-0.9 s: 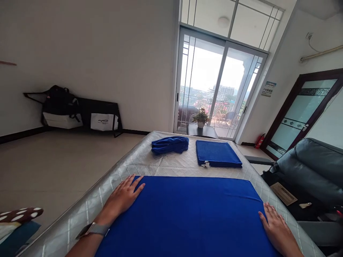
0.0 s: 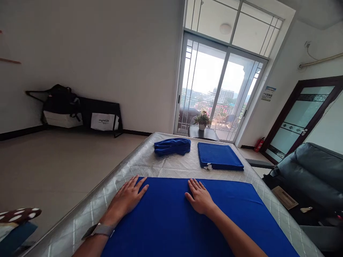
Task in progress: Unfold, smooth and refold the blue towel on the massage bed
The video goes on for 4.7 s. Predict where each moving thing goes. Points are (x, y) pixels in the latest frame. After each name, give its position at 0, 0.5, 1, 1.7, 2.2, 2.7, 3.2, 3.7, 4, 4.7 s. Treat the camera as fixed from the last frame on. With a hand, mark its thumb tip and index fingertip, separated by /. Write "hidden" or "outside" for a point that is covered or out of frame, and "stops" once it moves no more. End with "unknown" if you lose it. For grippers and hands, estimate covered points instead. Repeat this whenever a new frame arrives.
right hand: (186, 193)/(188, 181) (242, 189)/(241, 182) (243, 189)/(243, 181) (188, 194)/(187, 182) (154, 196)/(159, 182) (163, 194)/(167, 180) (210, 192)/(209, 181) (244, 190)/(244, 183) (245, 191)/(244, 183) (242, 189)/(242, 182)

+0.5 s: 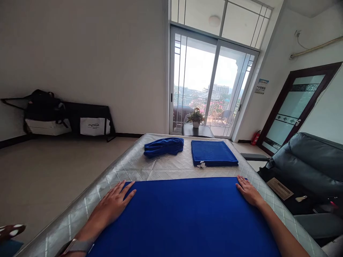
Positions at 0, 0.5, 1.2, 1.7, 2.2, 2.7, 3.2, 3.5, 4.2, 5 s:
right hand: (236, 185)/(236, 177) (237, 185)/(238, 177) (177, 195)/(178, 183) (140, 201)/(146, 185) (150, 198)/(156, 183) (201, 191)/(201, 180) (239, 186)/(239, 178) (239, 186)/(239, 178) (237, 185)/(236, 177) (152, 199)/(156, 184)

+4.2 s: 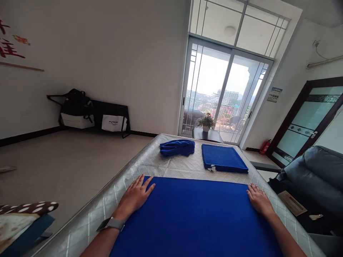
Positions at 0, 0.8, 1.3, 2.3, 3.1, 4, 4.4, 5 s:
right hand: (247, 192)/(246, 185) (170, 195)/(172, 182) (185, 195)/(186, 181) (249, 193)/(250, 186) (197, 190)/(199, 180) (191, 194)/(194, 182) (241, 193)/(243, 185) (249, 193)/(252, 186)

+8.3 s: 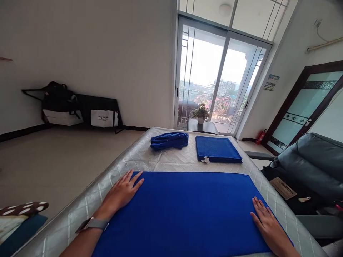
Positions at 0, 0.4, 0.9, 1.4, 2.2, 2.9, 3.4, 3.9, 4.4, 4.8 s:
right hand: (251, 216)/(251, 200) (260, 217)/(261, 203) (187, 197)/(190, 184) (147, 188)/(154, 175) (202, 183)/(204, 172) (243, 181)/(242, 174) (232, 180)/(232, 174) (145, 195)/(151, 180) (162, 190)/(167, 176) (209, 184)/(210, 173)

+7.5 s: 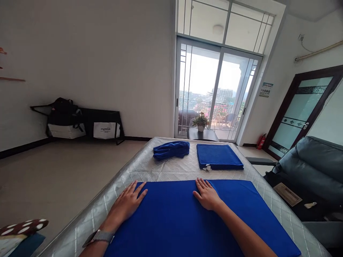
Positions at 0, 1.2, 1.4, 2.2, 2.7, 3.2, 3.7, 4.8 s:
right hand: (193, 192)/(195, 180) (244, 188)/(247, 181) (240, 187)/(243, 180) (153, 197)/(160, 183) (170, 196)/(175, 183) (214, 191)/(216, 181) (243, 189)/(244, 182) (126, 225)/(142, 201)

